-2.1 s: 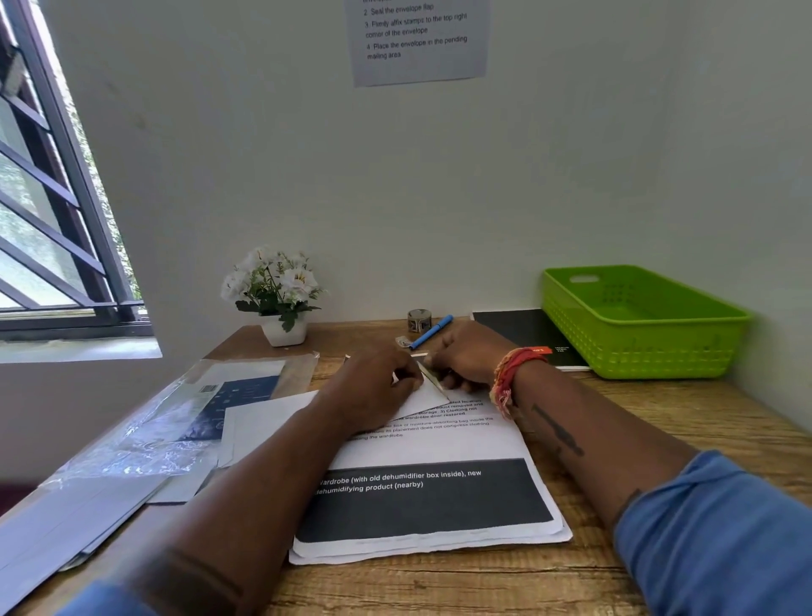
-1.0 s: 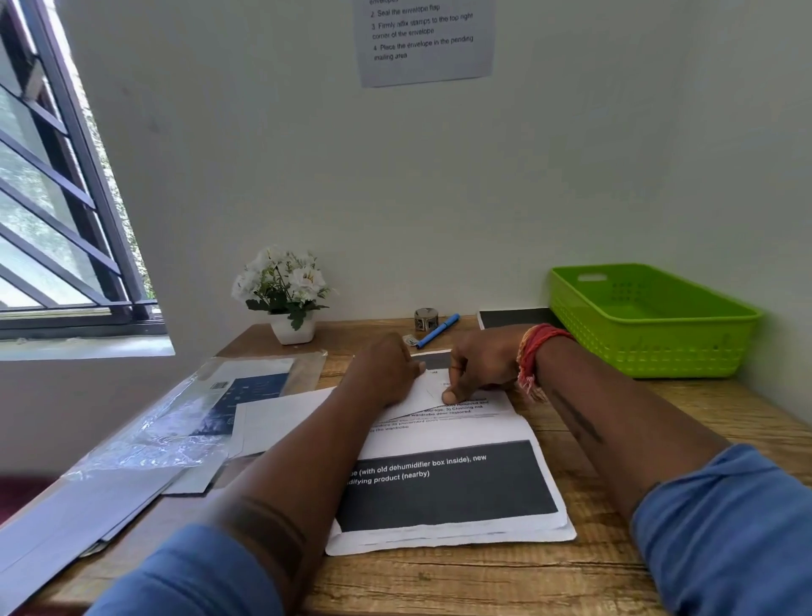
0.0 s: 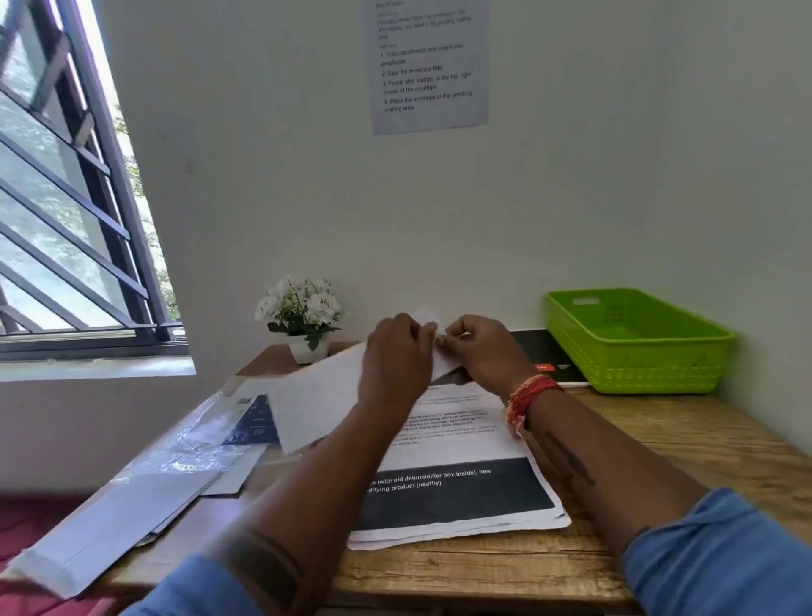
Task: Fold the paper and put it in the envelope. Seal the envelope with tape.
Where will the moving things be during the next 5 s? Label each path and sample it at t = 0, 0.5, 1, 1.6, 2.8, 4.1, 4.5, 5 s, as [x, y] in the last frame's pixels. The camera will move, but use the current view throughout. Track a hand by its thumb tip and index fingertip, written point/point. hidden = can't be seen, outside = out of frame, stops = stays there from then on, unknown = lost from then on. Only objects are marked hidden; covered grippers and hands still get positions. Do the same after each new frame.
white envelope: [350, 382] [413, 276] [349, 403] [391, 430] [397, 414] stops
roll of stamps: [431, 341] [431, 341] [431, 341] [431, 341] [428, 339] [431, 324] [427, 332] [434, 323]
left hand: [428, 323]/[418, 334] [387, 236]/[386, 255] [321, 387]/[313, 390] [393, 408]/[387, 386] [412, 356]/[404, 359] [423, 333]/[417, 331] [416, 334]/[415, 330] [429, 332]/[426, 325]
right hand: [437, 334]/[443, 344] [430, 327]/[439, 266] [414, 416]/[380, 390] [399, 416]/[393, 394] [439, 355]/[432, 355] [436, 337]/[434, 334] [435, 341]/[429, 339] [435, 335]/[433, 333]

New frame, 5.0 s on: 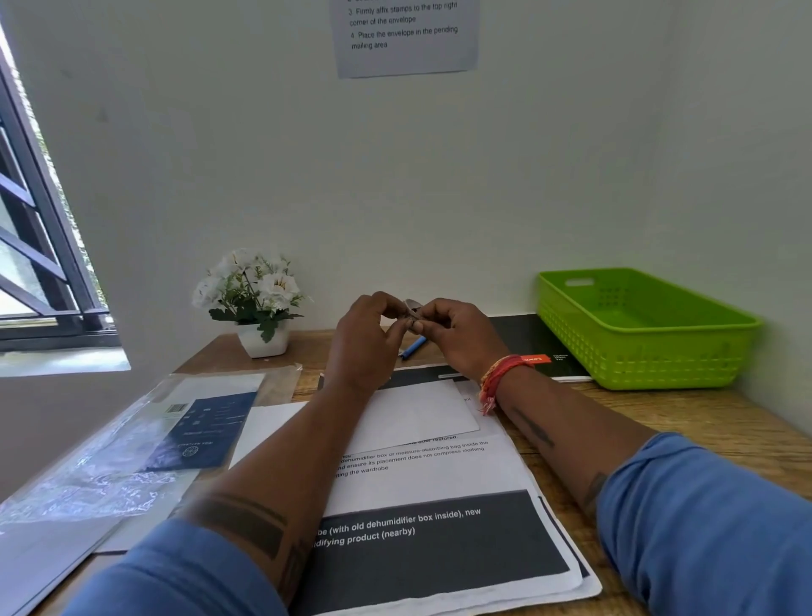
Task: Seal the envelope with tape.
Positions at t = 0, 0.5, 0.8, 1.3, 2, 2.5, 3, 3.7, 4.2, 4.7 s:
roll of stamps: [412, 309] [413, 310] [411, 311] [412, 314] [413, 311] [414, 311] [414, 311] [415, 310] [418, 317] [428, 325]
right hand: [414, 322]/[412, 320] [413, 324]/[412, 320] [413, 325]/[412, 322] [413, 327]/[413, 326] [413, 328]/[412, 325] [414, 327]/[414, 323] [415, 327]/[414, 323] [415, 326]/[414, 323] [428, 326]/[419, 322] [437, 331]/[430, 332]

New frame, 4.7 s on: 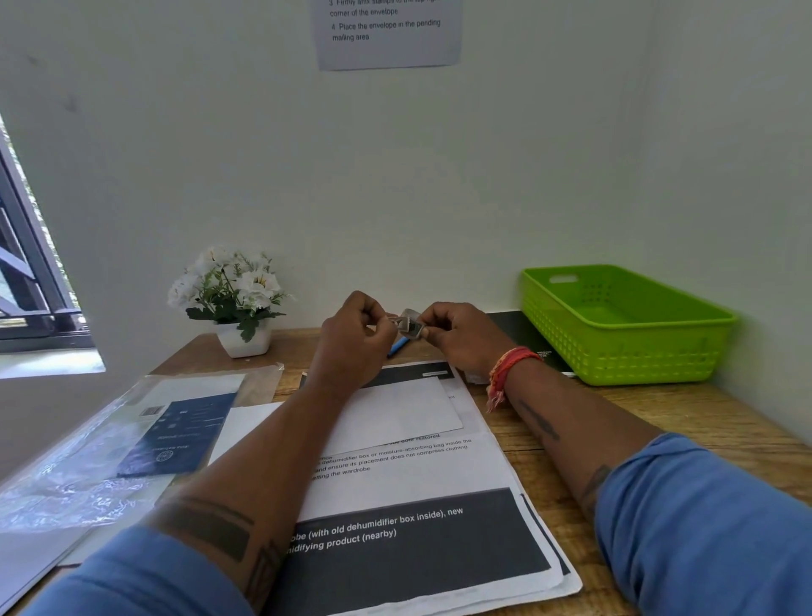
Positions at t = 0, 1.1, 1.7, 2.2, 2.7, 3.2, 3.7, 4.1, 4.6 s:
roll of stamps: [411, 323] hidden hidden hidden [474, 325] stops
small postage stamp: [401, 324] [416, 324] [417, 326] [419, 365] [417, 386] [417, 387] [422, 386] [423, 392] [426, 392]
left hand: [385, 322]/[381, 321] [400, 317]/[395, 320] [420, 330]/[410, 338] [400, 365]/[396, 369] [409, 389]/[401, 384] [408, 388]/[401, 384] [423, 368]/[393, 375] [422, 377]/[398, 377] [423, 380]/[398, 379]
right hand: [421, 328]/[414, 330] [424, 320]/[419, 323] [422, 316]/[422, 325] [423, 353]/[418, 355] [417, 383]/[420, 381] [416, 384]/[418, 380] [415, 391]/[434, 372] [419, 399]/[433, 380] [426, 396]/[436, 383]

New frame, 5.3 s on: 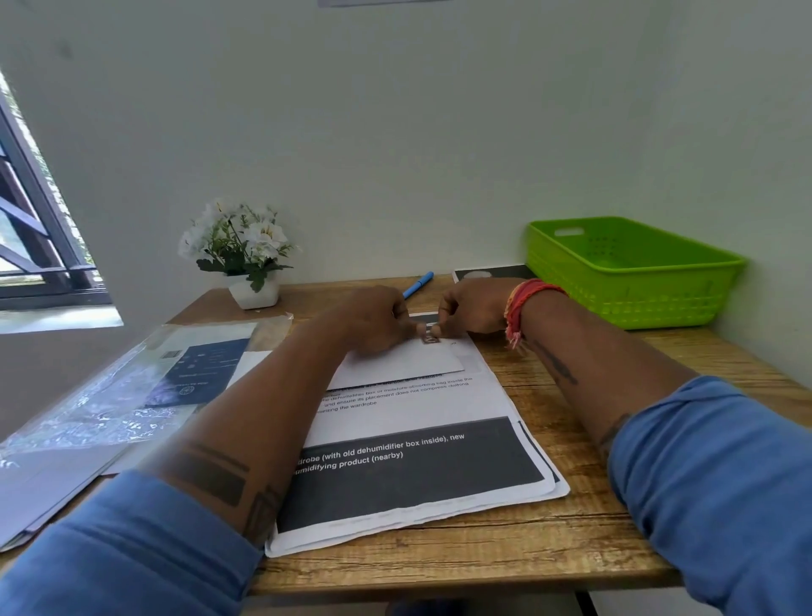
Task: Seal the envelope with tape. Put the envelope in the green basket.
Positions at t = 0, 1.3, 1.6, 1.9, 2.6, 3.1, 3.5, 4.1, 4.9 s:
white envelope: [355, 366] [347, 338] [339, 316] [337, 312] [413, 260] [427, 240] [456, 222] [663, 231] [625, 256]
small postage stamp: [430, 334] [428, 302] [425, 274] [423, 263] [493, 239] [501, 197] [520, 170] hidden hidden
left hand: [424, 320]/[399, 327] [412, 297]/[402, 290] [409, 253]/[403, 257] [400, 245]/[400, 248] [329, 247]/[324, 251] [344, 258]/[347, 259] [374, 260]/[372, 255] [626, 239]/[633, 244] [494, 281]/[506, 278]
right hand: [429, 329]/[443, 330] [424, 295]/[430, 300] [426, 268]/[422, 269] [418, 268]/[421, 275] [475, 247]/[478, 248] [506, 223]/[507, 224] [468, 246]/[468, 246] [651, 215]/[653, 222] [649, 254]/[609, 259]

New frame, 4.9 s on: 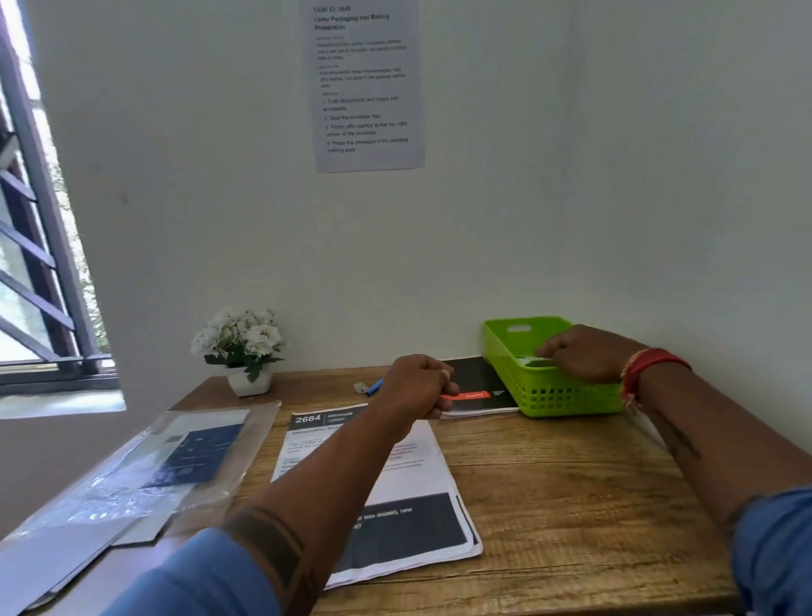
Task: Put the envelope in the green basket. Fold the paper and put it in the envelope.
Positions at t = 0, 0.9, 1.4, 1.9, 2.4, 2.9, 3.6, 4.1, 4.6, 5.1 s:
white envelope: [533, 361] [523, 378] stops
printed sheet with black bands (wardrobe text): [374, 476] [367, 467] [328, 437] [312, 444] [294, 453] [298, 461] [306, 458] stops
left hand: [441, 377]/[452, 375] [351, 409]/[353, 409] [307, 373]/[299, 367] [329, 395]/[339, 384] [327, 384]/[332, 399] [354, 410]/[362, 403] [357, 408]/[363, 402] [355, 407]/[362, 401] [352, 408]/[351, 406] [347, 411]/[349, 410]
right hand: [560, 356]/[535, 358] [377, 407]/[375, 395] [403, 371]/[401, 376] [387, 362]/[382, 387] [358, 405]/[356, 412] [354, 427]/[357, 425] [359, 432]/[372, 423] [372, 458]/[376, 435] [377, 423]/[368, 423] [367, 412]/[349, 414]

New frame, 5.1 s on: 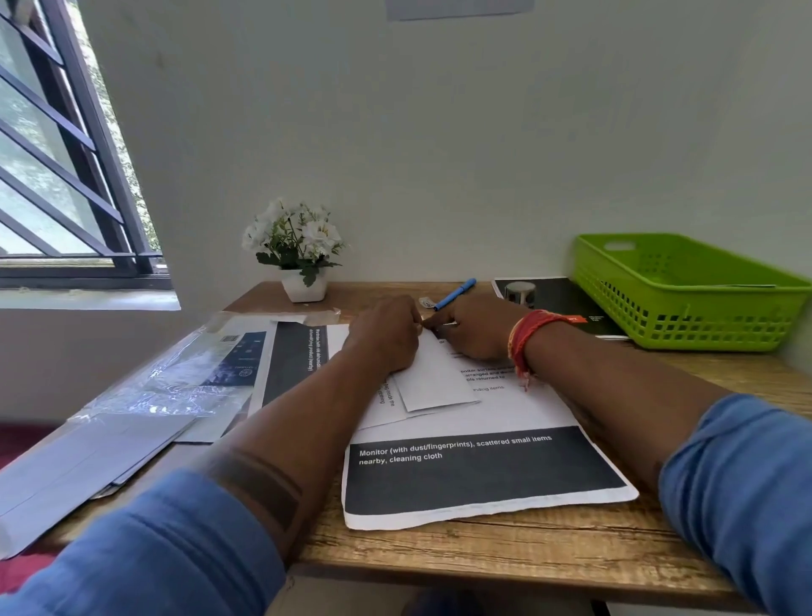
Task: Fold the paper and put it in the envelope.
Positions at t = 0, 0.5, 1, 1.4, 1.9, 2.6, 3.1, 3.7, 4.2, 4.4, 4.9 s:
printed sheet with black bands (wardrobe text): [378, 373] [377, 374] [376, 373] [376, 372] [375, 370] [389, 354] [419, 362] [408, 362] [406, 361] [406, 363] [409, 368]
left hand: [414, 325]/[418, 323] [413, 325]/[418, 325] [414, 323]/[418, 325] [415, 323]/[417, 324] [412, 319]/[394, 306] [408, 275]/[401, 262] [425, 311]/[429, 324] [399, 317]/[403, 319] [393, 325]/[399, 310] [393, 330]/[415, 316] [421, 326]/[417, 310]
right hand: [439, 328]/[417, 328] [434, 323]/[419, 318] [443, 360]/[441, 312] [460, 379]/[446, 314] [448, 367]/[445, 321] [431, 319]/[439, 316] [470, 267]/[455, 293] [423, 355]/[416, 346] [431, 355]/[418, 351] [435, 336]/[430, 339] [435, 346]/[451, 339]

